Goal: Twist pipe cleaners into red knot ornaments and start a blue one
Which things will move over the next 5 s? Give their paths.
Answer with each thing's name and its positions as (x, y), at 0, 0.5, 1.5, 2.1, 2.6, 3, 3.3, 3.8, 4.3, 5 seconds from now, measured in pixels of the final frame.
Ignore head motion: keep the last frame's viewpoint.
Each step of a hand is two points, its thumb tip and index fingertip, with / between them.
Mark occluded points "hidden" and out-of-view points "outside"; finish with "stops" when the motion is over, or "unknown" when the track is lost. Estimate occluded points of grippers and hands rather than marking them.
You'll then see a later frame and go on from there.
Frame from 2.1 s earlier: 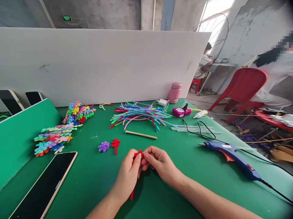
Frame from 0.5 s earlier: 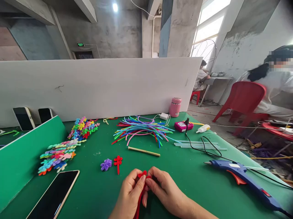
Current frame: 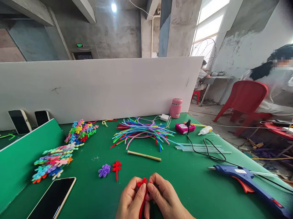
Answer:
left hand: (148, 183)/(149, 194) (147, 183)/(148, 193) (147, 182)/(146, 195) (147, 185)/(145, 199) (145, 180)/(144, 194) (145, 181)/(143, 193) (146, 182)/(144, 196) (147, 184)/(146, 200) (146, 184)/(147, 198) (145, 182)/(142, 192)
right hand: (149, 184)/(152, 196) (148, 185)/(150, 192) (150, 185)/(147, 187) (148, 182)/(153, 194) (150, 178)/(153, 190) (148, 185)/(150, 191) (147, 186)/(150, 192) (149, 183)/(151, 194) (151, 181)/(151, 190) (148, 193)/(144, 190)

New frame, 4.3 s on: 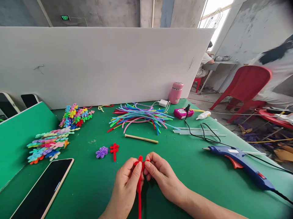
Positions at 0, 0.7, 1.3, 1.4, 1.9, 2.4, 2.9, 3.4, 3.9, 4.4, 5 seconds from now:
red pipe cleaner knot with long tails: (141, 164) (139, 164) (140, 169) (140, 168) (140, 163) (140, 164) (143, 165) (154, 179) (140, 169) (144, 166) (141, 164)
left hand: (142, 163)/(143, 174) (141, 161)/(138, 169) (141, 162)/(140, 177) (141, 161)/(141, 176) (141, 160)/(140, 172) (142, 162)/(138, 173) (143, 169)/(142, 183) (143, 180)/(149, 190) (143, 162)/(139, 174) (148, 167)/(148, 182) (143, 163)/(142, 177)
right hand: (147, 160)/(147, 168) (144, 170)/(140, 168) (145, 167)/(141, 168) (145, 167)/(141, 167) (146, 166)/(141, 160) (145, 168)/(142, 167) (148, 170)/(148, 176) (155, 179)/(154, 182) (146, 171)/(144, 173) (148, 169)/(152, 181) (144, 160)/(150, 170)

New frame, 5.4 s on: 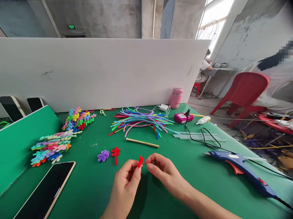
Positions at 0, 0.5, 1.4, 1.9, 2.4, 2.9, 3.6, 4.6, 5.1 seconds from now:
red pipe cleaner knot with long tails: (141, 162) (149, 161) (149, 166) (146, 170) (146, 173) (138, 160) (137, 165) (139, 163) (138, 159)
left hand: (142, 166)/(144, 172) (144, 172)/(147, 175) (152, 178)/(150, 189) (151, 174)/(149, 181) (150, 172)/(149, 181) (143, 163)/(143, 163) (138, 159)/(133, 167) unknown
right hand: (147, 164)/(148, 168) (151, 160)/(150, 165) (149, 162)/(153, 171) (148, 159)/(150, 170) (145, 163)/(149, 173) (142, 164)/(145, 171) (144, 164)/(144, 168) (136, 161)/(141, 169) (140, 155)/(142, 170)

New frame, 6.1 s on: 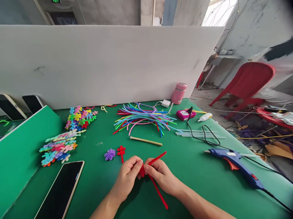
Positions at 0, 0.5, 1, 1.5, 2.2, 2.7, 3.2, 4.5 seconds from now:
red pipe cleaner knot with long tails: (143, 170) (145, 168) (142, 165) (144, 166) (145, 163) (144, 164) stops
right hand: (145, 165)/(145, 177) (146, 160)/(147, 177) (144, 166)/(142, 160) (145, 165)/(144, 165) (146, 162)/(148, 173) (145, 163)/(145, 175) (146, 163)/(148, 178) (144, 168)/(145, 169)

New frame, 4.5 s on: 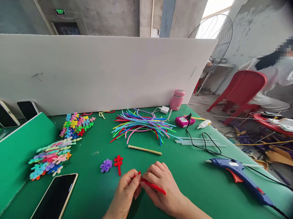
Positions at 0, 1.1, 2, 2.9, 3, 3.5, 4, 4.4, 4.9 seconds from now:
left hand: (142, 173)/(136, 185) (139, 170)/(137, 183) (143, 173)/(139, 186) (142, 177)/(143, 188) (140, 174)/(140, 186) (137, 170)/(133, 182) (142, 173)/(136, 188) (142, 174)/(140, 189) (141, 174)/(140, 187)
right hand: (143, 182)/(144, 184) (146, 171)/(144, 188) (144, 180)/(145, 183) (144, 174)/(145, 186) (144, 172)/(144, 186) (146, 182)/(143, 178) (143, 182)/(146, 187) (143, 177)/(146, 191) (144, 174)/(145, 186)

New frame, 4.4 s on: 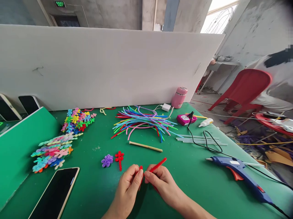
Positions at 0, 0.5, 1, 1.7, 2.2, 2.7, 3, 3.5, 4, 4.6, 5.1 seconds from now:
red pipe cleaner knot with long tails: (143, 172) (142, 171) (139, 167) (132, 161) (143, 171) (144, 173) (145, 174) (143, 174) (143, 171) (145, 175) (145, 174)
left hand: (142, 170)/(140, 184) (142, 170)/(141, 182) (135, 164)/(139, 172) (133, 163)/(134, 166) (145, 175)/(145, 179) (148, 174)/(145, 184) (148, 175)/(146, 184) (147, 173)/(146, 183) (144, 170)/(146, 173) (145, 172)/(147, 176) (143, 172)/(143, 178)
right hand: (144, 172)/(147, 186) (145, 170)/(146, 182) (150, 164)/(149, 166) (144, 173)/(146, 175) (148, 169)/(150, 174) (148, 169)/(153, 178) (147, 170)/(152, 178) (147, 169)/(152, 177) (148, 167)/(152, 174) (148, 168)/(152, 175) (144, 173)/(147, 177)

